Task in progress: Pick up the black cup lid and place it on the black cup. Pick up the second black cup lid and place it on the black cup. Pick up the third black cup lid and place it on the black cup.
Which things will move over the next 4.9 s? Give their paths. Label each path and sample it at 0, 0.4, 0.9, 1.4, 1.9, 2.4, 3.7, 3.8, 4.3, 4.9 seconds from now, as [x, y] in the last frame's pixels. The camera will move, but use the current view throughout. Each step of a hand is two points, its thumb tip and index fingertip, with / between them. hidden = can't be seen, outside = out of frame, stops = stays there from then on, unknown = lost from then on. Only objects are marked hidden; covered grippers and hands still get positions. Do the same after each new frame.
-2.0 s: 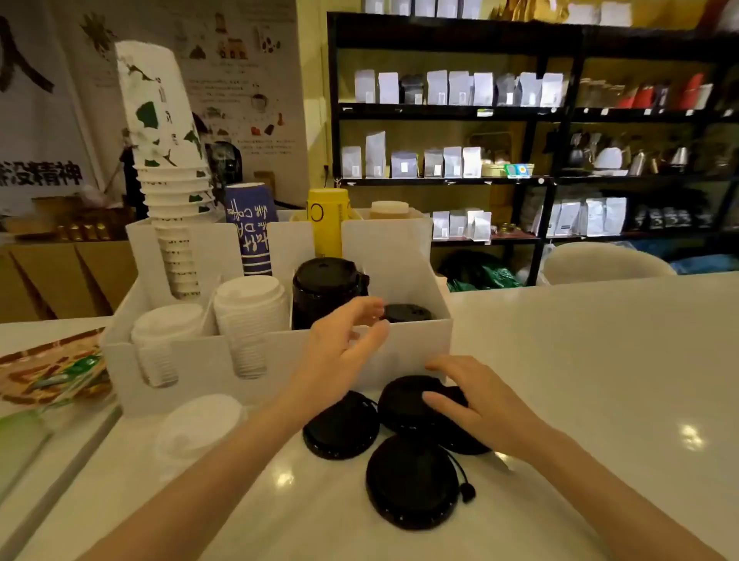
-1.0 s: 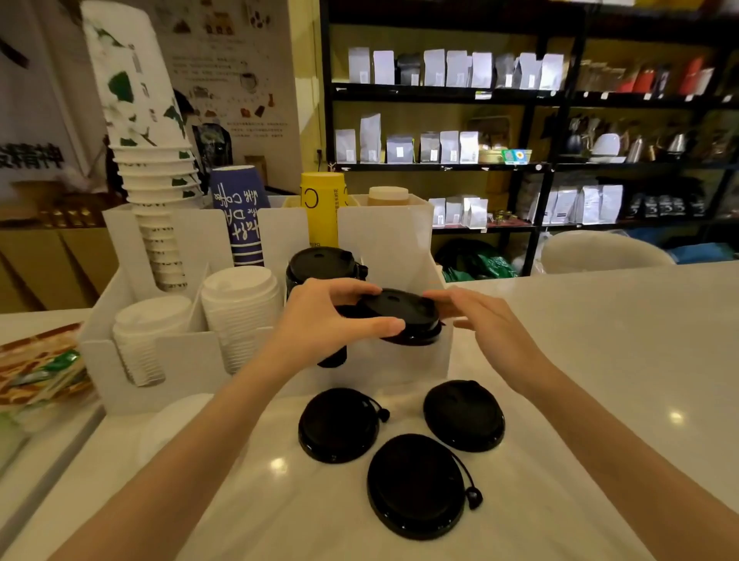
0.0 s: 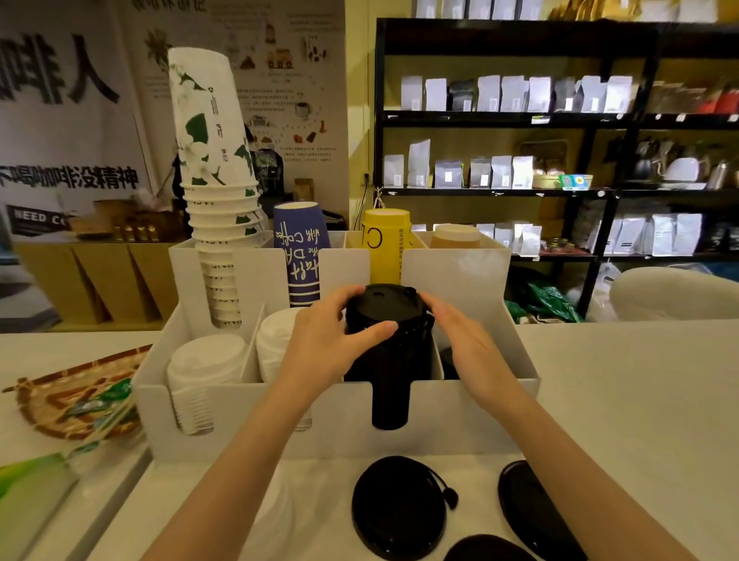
black cup lid: [398, 507] [398, 507] [398, 507] [398, 507] [408, 516] [405, 433] [389, 311] [390, 311] [403, 318] [403, 318]
black cup lid: [533, 509] [533, 509] [533, 509] [533, 509] [533, 509] [533, 509] [533, 509] [533, 509] [533, 509] [561, 514]
left hand: [394, 322]/[371, 281] [392, 329]/[375, 280] [397, 329]/[377, 282] [406, 374]/[402, 345] [419, 558]/[409, 460] [432, 462]/[417, 388] [402, 334]/[386, 285] [403, 334]/[387, 284] [419, 331]/[416, 289] [589, 548]/[554, 469]
right hand: [433, 301]/[407, 285] [424, 307]/[416, 287] [418, 330]/[421, 290] [444, 473]/[424, 444] [439, 503]/[424, 508] [454, 428]/[417, 415] [414, 325]/[417, 287] [408, 332]/[416, 287] [540, 424]/[531, 365] [588, 503]/[573, 455]

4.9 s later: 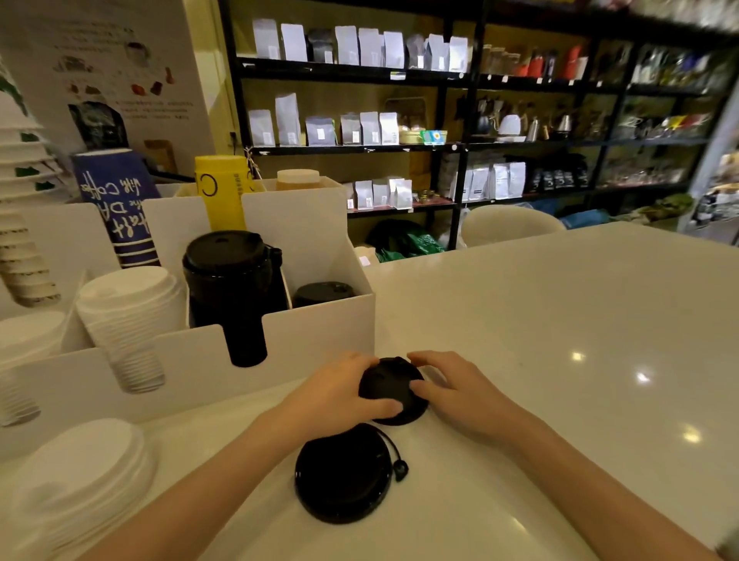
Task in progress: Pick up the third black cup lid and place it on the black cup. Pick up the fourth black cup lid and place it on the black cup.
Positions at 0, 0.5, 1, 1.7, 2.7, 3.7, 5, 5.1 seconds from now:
black cup lid: [393, 389] [392, 369] [313, 253] [219, 230] [217, 243] [215, 258] hidden hidden
black cup lid: [343, 472] [343, 472] [343, 472] [343, 472] [343, 472] [349, 460] [243, 237] [235, 232]
left hand: [405, 403]/[389, 360] [400, 391]/[386, 337] [318, 281]/[312, 221] [225, 247]/[226, 200] [247, 262]/[219, 216] [337, 434]/[318, 355] [265, 265]/[224, 194] [262, 254]/[216, 192]
right hand: [410, 375]/[403, 346] [423, 347]/[401, 339] [371, 225]/[347, 217] [267, 245]/[252, 215] [258, 272]/[255, 236] [359, 458]/[348, 401] [277, 218]/[274, 205] [275, 204]/[257, 198]

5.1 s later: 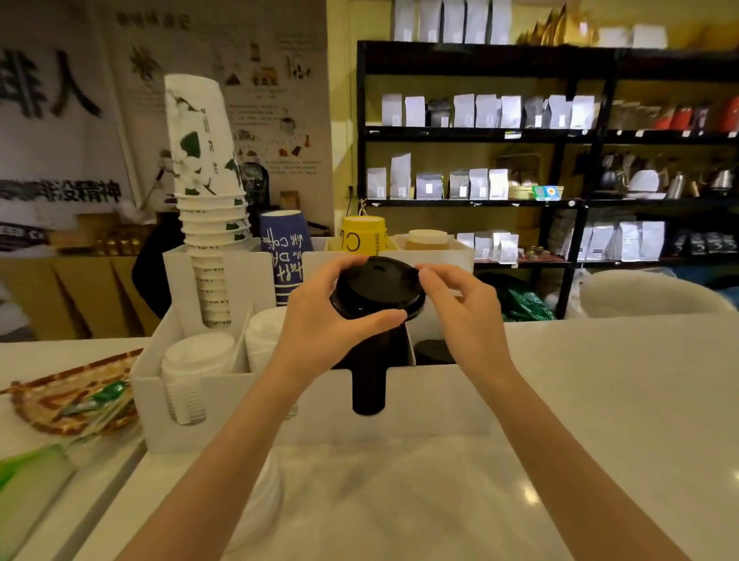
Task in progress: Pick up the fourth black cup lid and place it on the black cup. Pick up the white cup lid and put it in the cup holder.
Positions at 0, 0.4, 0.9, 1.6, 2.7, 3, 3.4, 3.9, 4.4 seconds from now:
black cup lid: [379, 288] [369, 290] [367, 297] stops
stack of white cup lids: [260, 500] [260, 500] [260, 500] [260, 500] [219, 490] [177, 437] [173, 314] [189, 336] [191, 339]
left hand: [410, 316]/[374, 254] [390, 307]/[360, 264] [384, 317]/[361, 275] [344, 306]/[335, 266] [232, 542]/[212, 442] [188, 468]/[184, 389] [184, 345]/[162, 289] [197, 355]/[181, 318] [192, 374]/[187, 319]
right hand: [423, 269]/[407, 262] [410, 278]/[394, 264] [398, 287]/[388, 274] [374, 315]/[375, 278] [251, 496]/[244, 441] [215, 411]/[203, 391] [187, 344]/[194, 280] [203, 358]/[202, 312] [212, 358]/[209, 325]

